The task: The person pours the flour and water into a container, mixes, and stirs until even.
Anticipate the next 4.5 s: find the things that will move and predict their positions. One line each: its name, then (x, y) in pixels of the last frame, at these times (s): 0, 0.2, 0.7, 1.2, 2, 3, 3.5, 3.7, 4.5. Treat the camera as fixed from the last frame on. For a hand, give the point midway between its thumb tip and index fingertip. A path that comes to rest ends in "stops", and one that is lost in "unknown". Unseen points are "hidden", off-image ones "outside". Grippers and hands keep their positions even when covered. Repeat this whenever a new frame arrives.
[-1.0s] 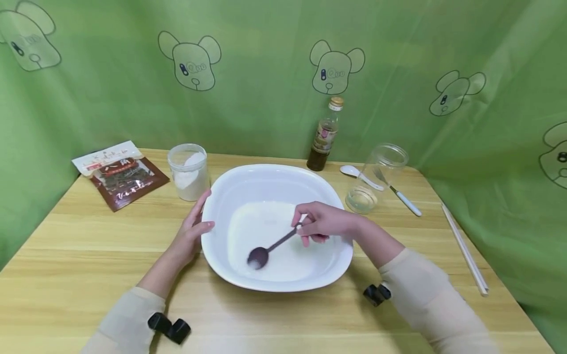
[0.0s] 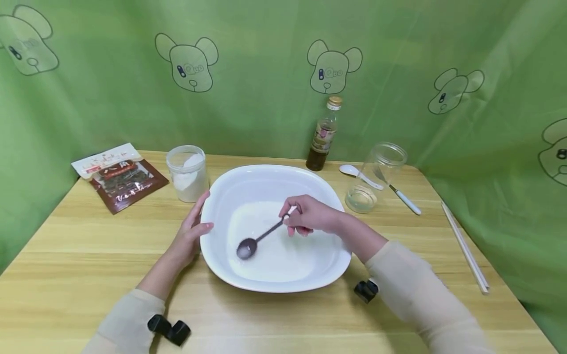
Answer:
dark brown long-handled spoon: (266, 234) (291, 248) (299, 199) (266, 239) (283, 202) (297, 207) (272, 241) (299, 240) (269, 229)
right hand: (299, 219) (320, 229) (326, 192) (299, 223) (311, 195) (325, 198) (302, 226) (327, 224) (303, 221)

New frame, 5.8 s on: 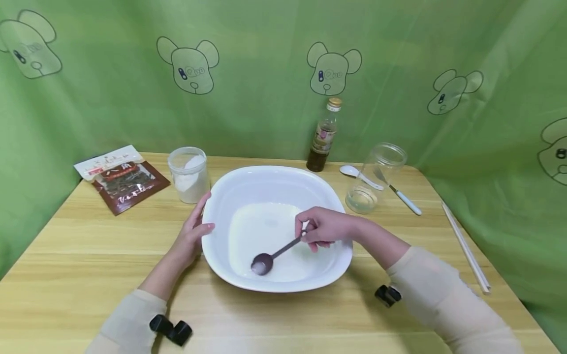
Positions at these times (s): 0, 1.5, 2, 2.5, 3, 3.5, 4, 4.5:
dark brown long-handled spoon: (283, 250) (289, 213) (292, 235) (278, 223) (297, 211) (285, 235) (286, 209) (300, 234)
right hand: (315, 237) (319, 209) (322, 227) (310, 215) (322, 202) (317, 219) (316, 203) (331, 226)

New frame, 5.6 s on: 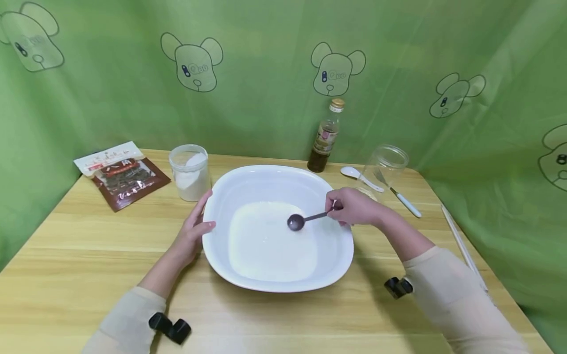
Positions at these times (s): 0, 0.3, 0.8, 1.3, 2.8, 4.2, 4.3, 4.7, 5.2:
dark brown long-handled spoon: (315, 217) (295, 202) (285, 249) (308, 209) (269, 214) (277, 254) (297, 253) (309, 211) (261, 219)
right hand: (340, 215) (320, 203) (317, 237) (335, 206) (300, 214) (310, 242) (326, 240) (336, 205) (292, 217)

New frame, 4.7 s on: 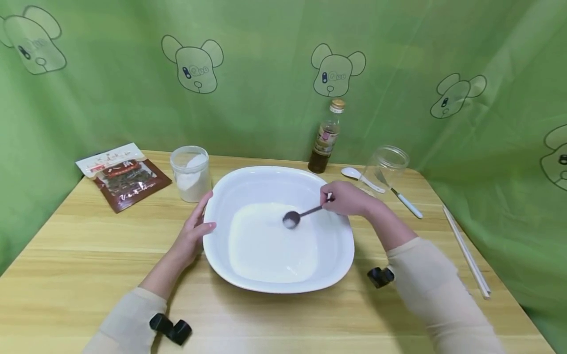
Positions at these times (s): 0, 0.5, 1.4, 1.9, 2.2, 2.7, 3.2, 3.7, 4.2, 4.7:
dark brown long-handled spoon: (309, 211) (262, 220) (289, 205) (285, 240) (303, 217) (263, 232) (321, 227) (271, 210) (306, 246) (294, 205)
right hand: (337, 206) (292, 218) (316, 202) (316, 230) (328, 211) (294, 228) (348, 219) (299, 211) (334, 233) (319, 204)

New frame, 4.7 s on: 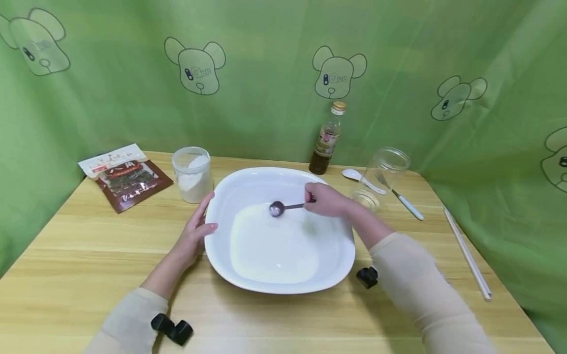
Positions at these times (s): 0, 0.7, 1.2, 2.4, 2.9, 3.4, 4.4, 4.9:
dark brown long-handled spoon: (295, 206) (304, 238) (284, 206) (284, 206) (287, 260) (312, 210) (331, 233) (282, 205)
right hand: (320, 205) (333, 229) (308, 207) (310, 207) (320, 246) (336, 209) (358, 225) (309, 206)

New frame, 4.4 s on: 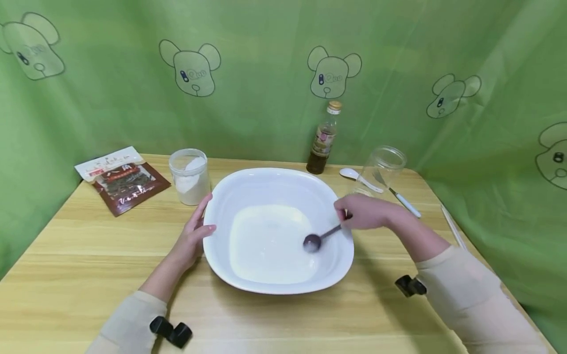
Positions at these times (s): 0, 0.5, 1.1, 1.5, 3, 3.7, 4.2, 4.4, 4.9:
dark brown long-handled spoon: (329, 232) (279, 205) (305, 242) (282, 237) (291, 208) (324, 240) (279, 208) (263, 242) (324, 222)
right hand: (355, 224) (306, 206) (332, 229) (315, 228) (316, 207) (347, 225) (304, 209) (298, 233) (348, 213)

